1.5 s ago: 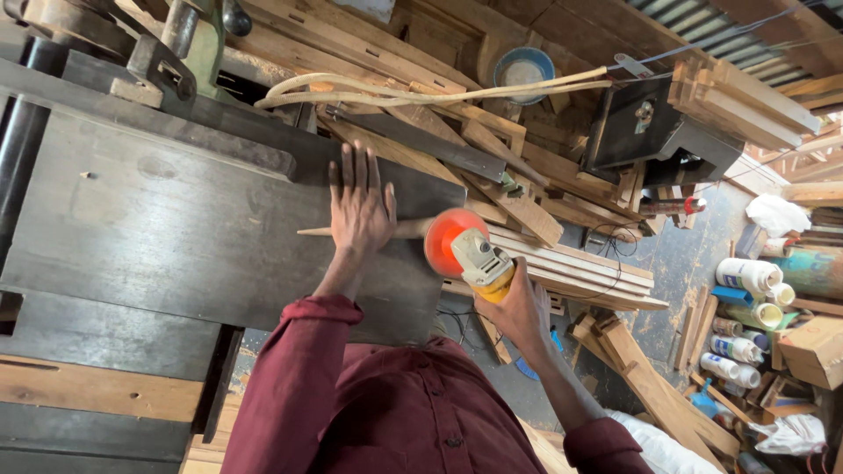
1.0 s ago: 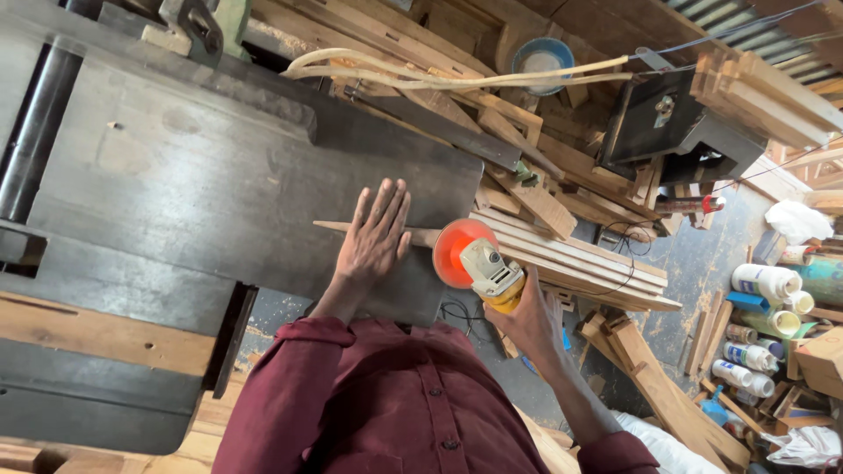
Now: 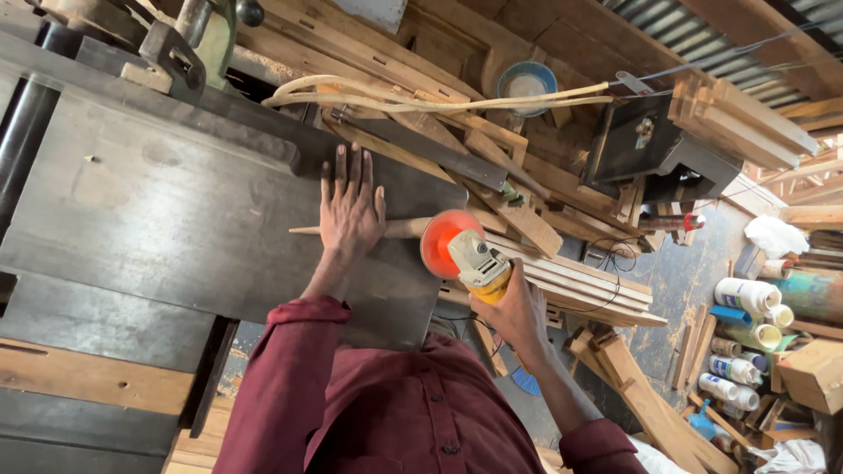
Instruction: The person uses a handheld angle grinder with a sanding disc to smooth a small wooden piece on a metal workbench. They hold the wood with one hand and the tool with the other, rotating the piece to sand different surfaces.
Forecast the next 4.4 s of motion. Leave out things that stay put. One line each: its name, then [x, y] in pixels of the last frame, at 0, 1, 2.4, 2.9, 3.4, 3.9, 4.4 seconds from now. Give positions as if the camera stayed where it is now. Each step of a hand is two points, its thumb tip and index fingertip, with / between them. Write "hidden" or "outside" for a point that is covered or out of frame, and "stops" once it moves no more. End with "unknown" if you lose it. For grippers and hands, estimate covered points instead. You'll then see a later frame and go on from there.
yellow angle grinder with sanding disc: [482, 269] [488, 263] [476, 236] [533, 277] [503, 288] [506, 290] [490, 272]
tapered wooden piece: [387, 229] [390, 246] [375, 209] [399, 244] [404, 266] [408, 274] [392, 247]
left hand: [380, 190]/[363, 151] [393, 240]/[378, 200] [366, 170]/[339, 135] [401, 240]/[387, 199] [406, 277]/[400, 235] [416, 309]/[411, 268] [396, 253]/[373, 216]
right hand: [470, 297]/[504, 257] [479, 295]/[513, 246] [468, 266]/[501, 222] [516, 309]/[552, 274] [495, 323]/[532, 273] [496, 324]/[532, 274] [481, 305]/[512, 265]

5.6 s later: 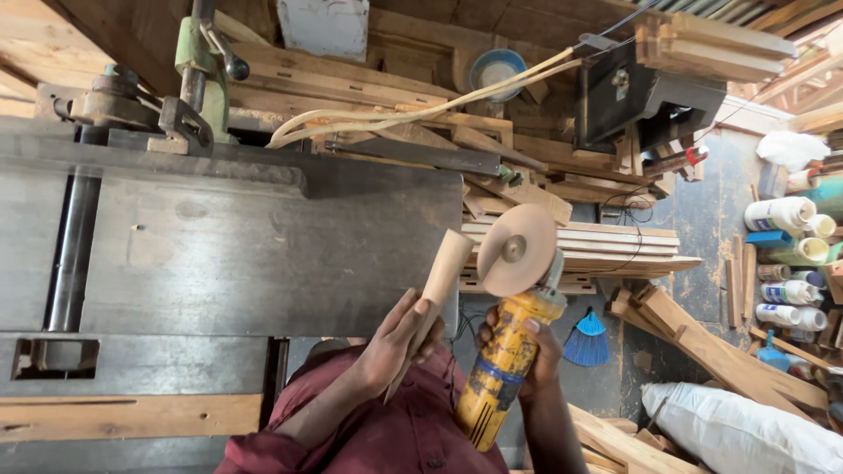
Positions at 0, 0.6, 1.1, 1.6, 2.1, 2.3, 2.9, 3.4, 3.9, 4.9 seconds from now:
yellow angle grinder with sanding disc: [516, 325] [473, 341] [464, 354] [460, 355] [458, 354] [459, 352] [463, 365] stops
tapered wooden piece: [431, 303] [408, 334] [398, 344] [393, 349] stops
left hand: [423, 298]/[440, 303] [402, 333]/[421, 320] [397, 346]/[406, 336] [408, 353]/[394, 333] [404, 349]/[393, 332] [395, 343]/[400, 329] [397, 343]/[405, 330] [395, 343]/[391, 332] [391, 349]/[395, 331] [393, 344]/[413, 335]
right hand: [533, 322]/[503, 303] [478, 338]/[456, 319] [465, 351]/[445, 327] [461, 352]/[443, 328] [460, 354]/[446, 326] [457, 349]/[440, 329] [464, 365]/[446, 339] [458, 369]/[445, 335] stops

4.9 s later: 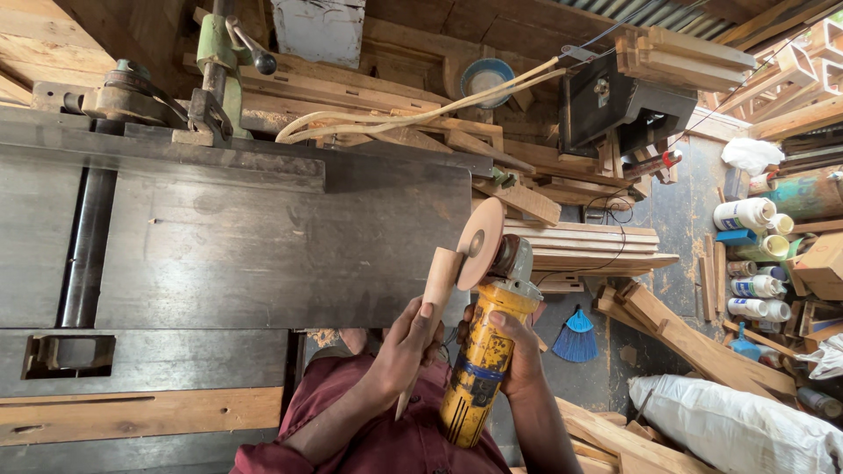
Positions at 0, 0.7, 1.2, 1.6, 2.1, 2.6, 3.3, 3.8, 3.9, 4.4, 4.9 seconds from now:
left hand: [430, 307]/[444, 302] [434, 309]/[434, 305] [434, 307]/[440, 300] [431, 308]/[433, 295] [448, 315]/[428, 302] [447, 316]/[432, 309] [437, 320]/[444, 310] [425, 339]/[433, 328] [431, 342]/[423, 327] [423, 336]/[435, 330] [446, 349]/[424, 316]

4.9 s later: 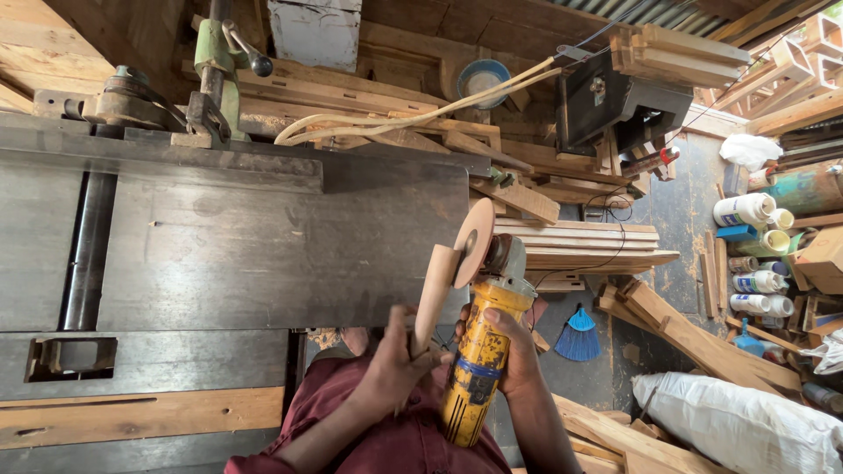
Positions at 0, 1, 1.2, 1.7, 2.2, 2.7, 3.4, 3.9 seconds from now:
left hand: [442, 347]/[421, 314] [445, 358]/[414, 318] [446, 354]/[412, 315] [440, 345]/[425, 332] [447, 350]/[410, 330] [443, 343]/[421, 329] [426, 324]/[424, 325] [408, 315]/[420, 326]

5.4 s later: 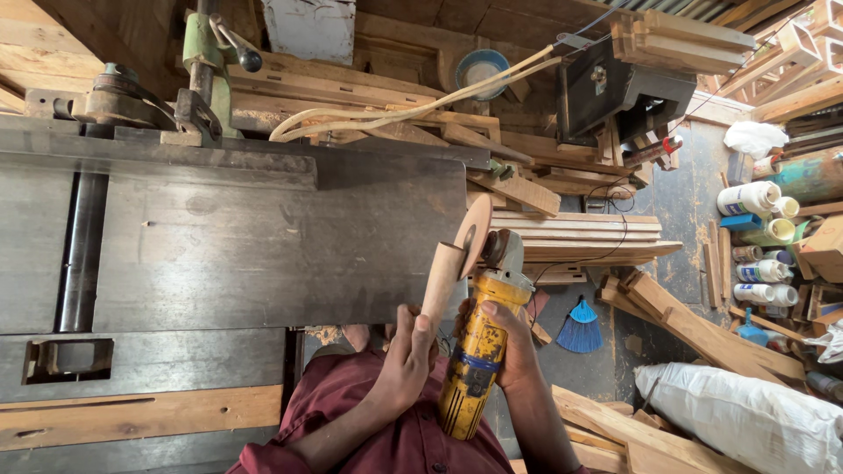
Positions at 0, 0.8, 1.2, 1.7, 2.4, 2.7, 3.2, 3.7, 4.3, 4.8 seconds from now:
yellow angle grinder with sanding disc: [490, 313] [489, 312] [487, 313] [489, 314] [490, 312] [488, 312] [489, 314] [556, 318] [633, 324] [625, 325]
tapered wooden piece: [431, 312] [428, 312] [425, 311] [430, 310] [428, 309] [428, 313] [428, 311] [404, 288] [455, 278] [482, 276]
left hand: [425, 319]/[430, 323] [418, 317]/[426, 319] [423, 321]/[422, 315] [425, 319]/[438, 322] [423, 315]/[436, 315] [412, 313]/[427, 304] [436, 321]/[442, 327] [428, 316]/[417, 297] [464, 290]/[458, 274] [490, 289]/[476, 282]
right hand: [488, 308]/[471, 298] [487, 307]/[469, 297] [485, 308]/[470, 295] [489, 306]/[473, 296] [487, 306]/[473, 294] [485, 306]/[471, 296] [486, 305]/[470, 295] [554, 319]/[540, 297] [617, 344]/[607, 310] [619, 348]/[592, 317]

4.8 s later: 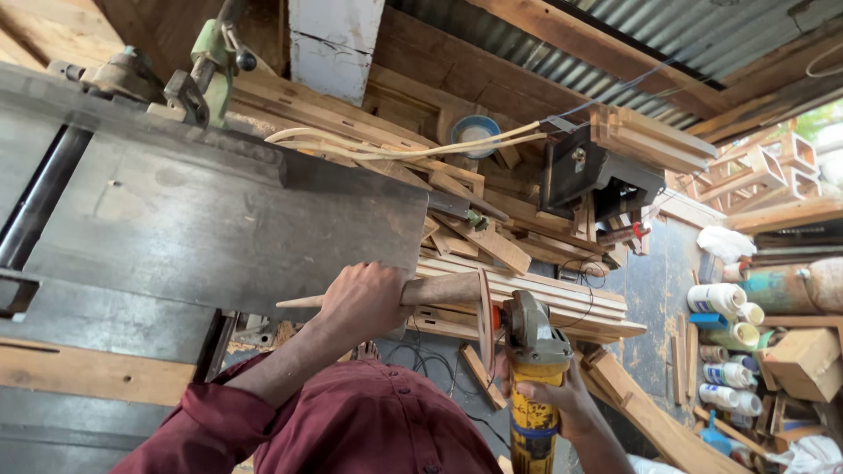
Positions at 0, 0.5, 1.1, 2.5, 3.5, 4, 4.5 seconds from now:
yellow angle grinder with sanding disc: [535, 366] [529, 369] [526, 369] [520, 365] [555, 372] [531, 323] [485, 303]
tapered wooden piece: [403, 294] [407, 299] [403, 297] [405, 300] [376, 295] [392, 296] [392, 296]
right hand: [523, 388]/[507, 354] [525, 391]/[506, 363] [518, 389]/[503, 362] [513, 385]/[497, 354] [534, 393]/[543, 362] [524, 371]/[545, 300] [504, 351]/[508, 276]

